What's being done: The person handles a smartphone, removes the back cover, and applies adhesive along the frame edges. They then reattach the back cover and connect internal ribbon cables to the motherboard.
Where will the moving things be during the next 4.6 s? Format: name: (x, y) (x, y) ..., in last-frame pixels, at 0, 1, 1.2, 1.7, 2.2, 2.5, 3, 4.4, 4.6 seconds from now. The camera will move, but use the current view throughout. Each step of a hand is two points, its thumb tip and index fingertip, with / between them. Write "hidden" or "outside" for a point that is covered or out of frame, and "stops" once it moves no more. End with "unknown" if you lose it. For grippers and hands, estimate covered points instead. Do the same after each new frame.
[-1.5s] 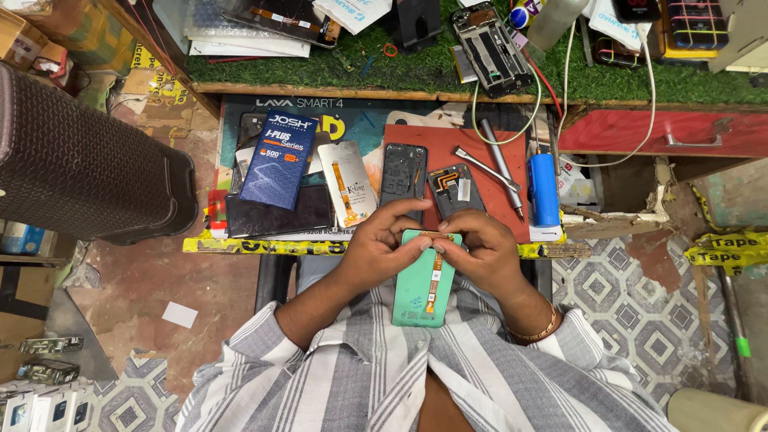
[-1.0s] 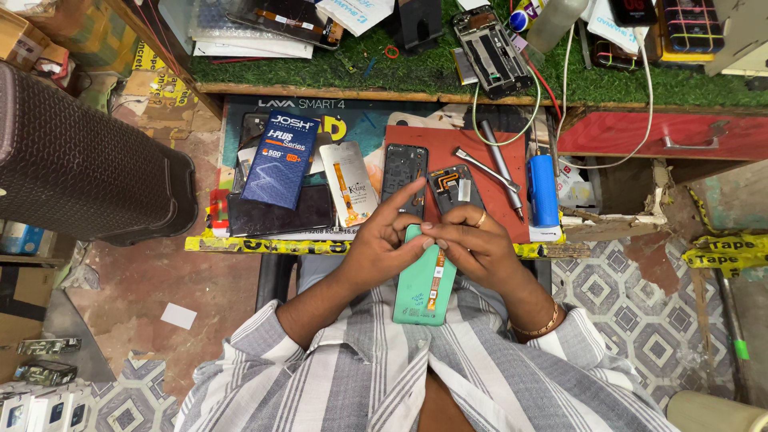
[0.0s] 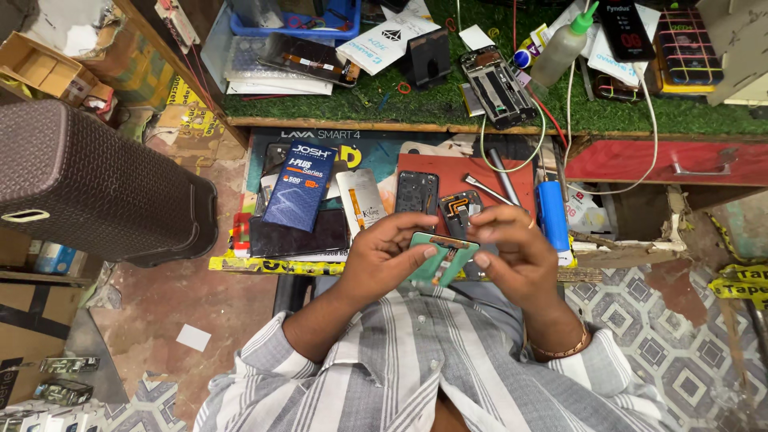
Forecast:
green-backed phone display panel with orange ribbon cable: (439, 257) (448, 242) (448, 245) (438, 241) (438, 239) (436, 244) (427, 229) (366, 38) (363, 41)
left hand: (429, 253)/(435, 220) (435, 250)/(432, 234) (433, 251)/(430, 238) (423, 246)/(423, 235) (418, 243)/(420, 232) (419, 244)/(422, 231) (411, 214)/(412, 207) (326, 52)/(328, 54) (331, 68)/(331, 59)
right hand: (476, 254)/(482, 234) (481, 242)/(483, 232) (477, 245)/(480, 237) (470, 245)/(469, 235) (470, 240)/(470, 232) (467, 241)/(468, 235) (464, 214)/(456, 196) (497, 158)/(501, 152) (503, 153)/(504, 143)

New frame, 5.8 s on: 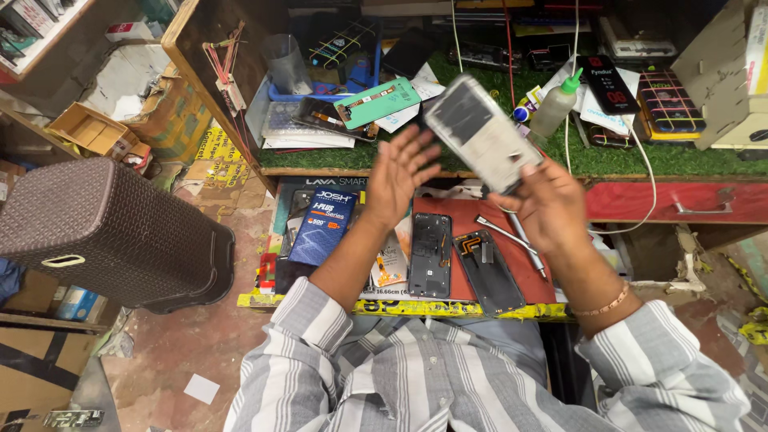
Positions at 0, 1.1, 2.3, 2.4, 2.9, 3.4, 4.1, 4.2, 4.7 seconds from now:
grey and black phone frame: (482, 134) (409, 215) (427, 269) (428, 268) (425, 265) (417, 278) (414, 279) (415, 280) (421, 286)
yellow glue tube with blue nozzle: (528, 106) hidden (442, 215) (440, 215) (444, 220) (455, 217) (464, 224) (462, 221) (453, 225)
left hand: (381, 143)/(416, 128) (353, 161)/(397, 145) (426, 210)/(430, 206) (425, 211)/(430, 207) (432, 216)/(433, 209) (452, 240)/(449, 232) (450, 241)/(450, 240) stops
right hand: (529, 169)/(517, 157) (514, 102)/(514, 99) (441, 252)/(449, 224) (440, 248)/(446, 232) (442, 252)/(445, 242) (456, 239)/(458, 235) (464, 239)/(455, 247) (465, 241)/(455, 251) (458, 247)/(452, 256)

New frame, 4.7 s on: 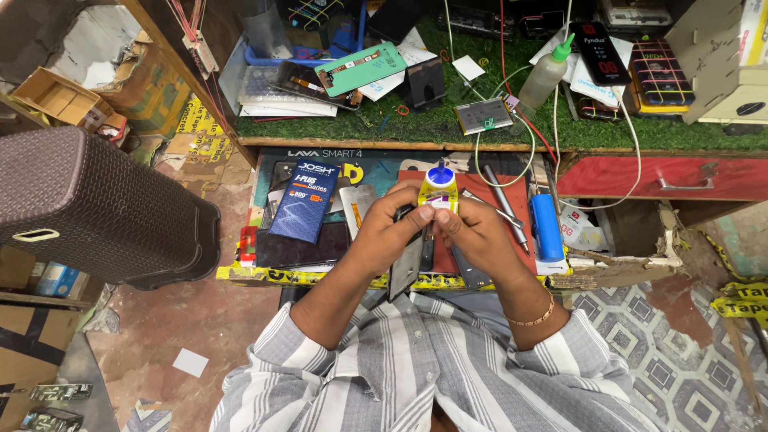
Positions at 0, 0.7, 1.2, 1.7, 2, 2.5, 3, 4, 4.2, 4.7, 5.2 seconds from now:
grey and black phone frame: (406, 253) (400, 259) (402, 262) (401, 244) (407, 226) (428, 188) stops
yellow glue tube with blue nozzle: (438, 192) (440, 206) (431, 199) (457, 195) (480, 195) (453, 201) (446, 191) (442, 190) (441, 192) (437, 196) (433, 201)
left hand: (431, 211)/(438, 212) (434, 223)/(445, 213) (426, 212)/(442, 205) (385, 186)/(418, 189) (333, 152)/(414, 151) (336, 157)/(411, 129) (343, 173)/(411, 138) (347, 176)/(413, 141) (347, 175)/(412, 140) (345, 172)/(410, 139) (346, 168)/(411, 137)
right hand: (443, 214)/(438, 224) (444, 222)/(438, 231) (431, 231)/(446, 210) (458, 215)/(473, 200) (476, 216)/(484, 173) (439, 220)/(455, 186) (428, 204)/(448, 174) (425, 203)/(447, 174) (422, 205)/(445, 173) (419, 207)/(439, 177) (417, 211)/(435, 181)

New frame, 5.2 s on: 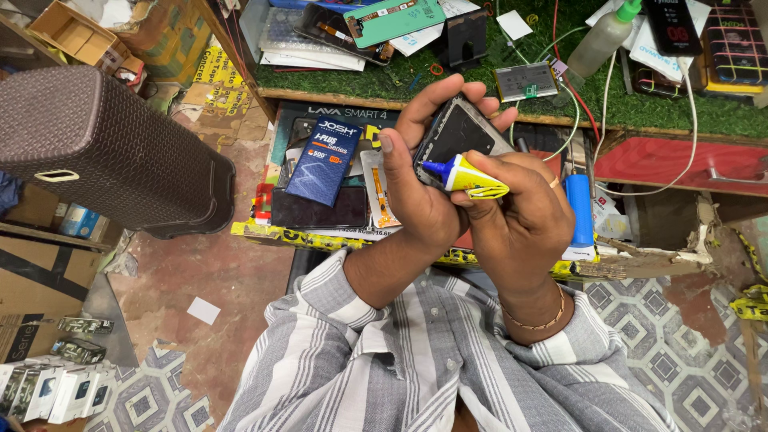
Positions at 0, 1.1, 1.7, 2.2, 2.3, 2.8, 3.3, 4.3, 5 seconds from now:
grey and black phone frame: (467, 162) (468, 183) (464, 200) (459, 199) (458, 197) (451, 192) (446, 188) (440, 172) (454, 269)
yellow glue tube with blue nozzle: (472, 179) (470, 186) (467, 191) (467, 205) (467, 207) (465, 226) (466, 247) (471, 272) (514, 238)
left hand: (376, 134)/(454, 102) (394, 119)/(480, 106) (408, 112)/(488, 107) (412, 110)/(487, 104) (412, 109)/(487, 104) (404, 105)/(475, 97) (402, 99)/(473, 91) (388, 75)/(466, 74) (464, 173)/(496, 204)
right hand: (452, 188)/(477, 156) (456, 193)/(473, 163) (452, 195)/(470, 170) (457, 206)/(471, 184) (461, 207)/(471, 188) (471, 224)/(467, 207) (474, 239)/(470, 228) (490, 272)/(474, 255) (499, 253)/(501, 224)

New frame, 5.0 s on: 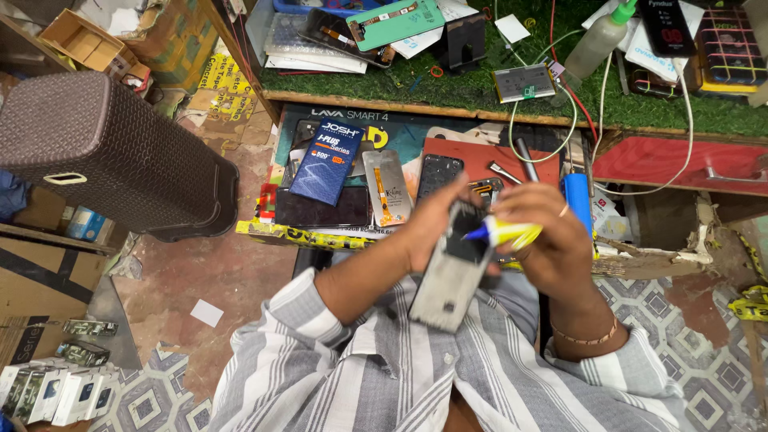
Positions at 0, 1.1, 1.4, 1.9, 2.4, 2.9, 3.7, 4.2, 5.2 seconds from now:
grey and black phone frame: (452, 266) (517, 189) (519, 172) (522, 162) (519, 163) (519, 163) (517, 167) stops
yellow glue tube with blue nozzle: (509, 233) (635, 175) (526, 213) (478, 198) (478, 197) (477, 198) (477, 200) (475, 203) (475, 207)
left hand: (462, 172)/(493, 202) (415, 141)/(488, 137) (410, 143)/(483, 137) (414, 154)/(484, 143) (412, 155)/(481, 144) (416, 154)/(483, 144) (416, 152)/(483, 145) stops
right hand: (494, 248)/(496, 220) (605, 199)/(658, 156) (511, 213)/(550, 191) (459, 207)/(494, 186) (458, 207)/(492, 187) (462, 209)/(492, 187) (460, 210)/(490, 190) (459, 212)/(488, 193) (461, 215)/(488, 197)

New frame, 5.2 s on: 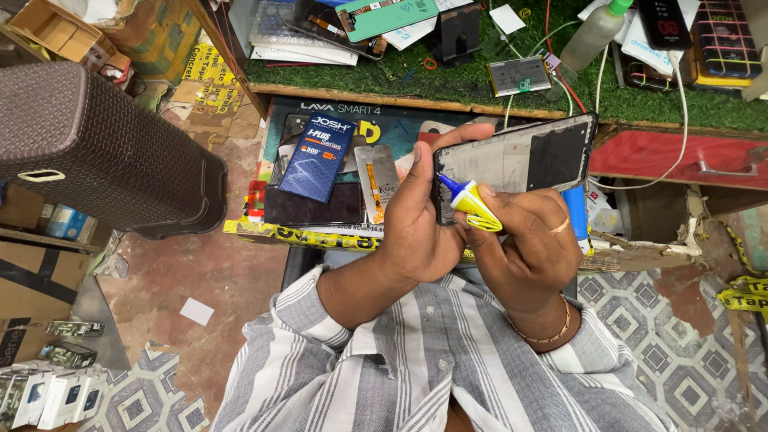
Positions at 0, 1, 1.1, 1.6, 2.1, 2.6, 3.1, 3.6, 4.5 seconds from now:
grey and black phone frame: (515, 167) (505, 163) (504, 163) (501, 160) (499, 163) (433, 209) (422, 267) (446, 260) (471, 222)
yellow glue tube with blue nozzle: (473, 205) (470, 219) (469, 221) (466, 230) (472, 229) (590, 90) (549, 106) (548, 114) (482, 188)
left hand: (414, 144)/(481, 140) (408, 138)/(476, 134) (407, 136)/(475, 134) (403, 133)/(469, 131) (409, 130)/(471, 130) (371, 153)/(426, 167) (406, 180)/(448, 222) (416, 196)/(476, 216) (420, 153)/(490, 143)
right hand: (458, 213)/(486, 195) (467, 220)/(480, 203) (468, 223)/(479, 205) (471, 232)/(476, 215) (467, 228)/(475, 210) (570, 93)/(592, 102) (548, 116)/(555, 106) (541, 122)/(552, 111) (466, 196)/(491, 173)

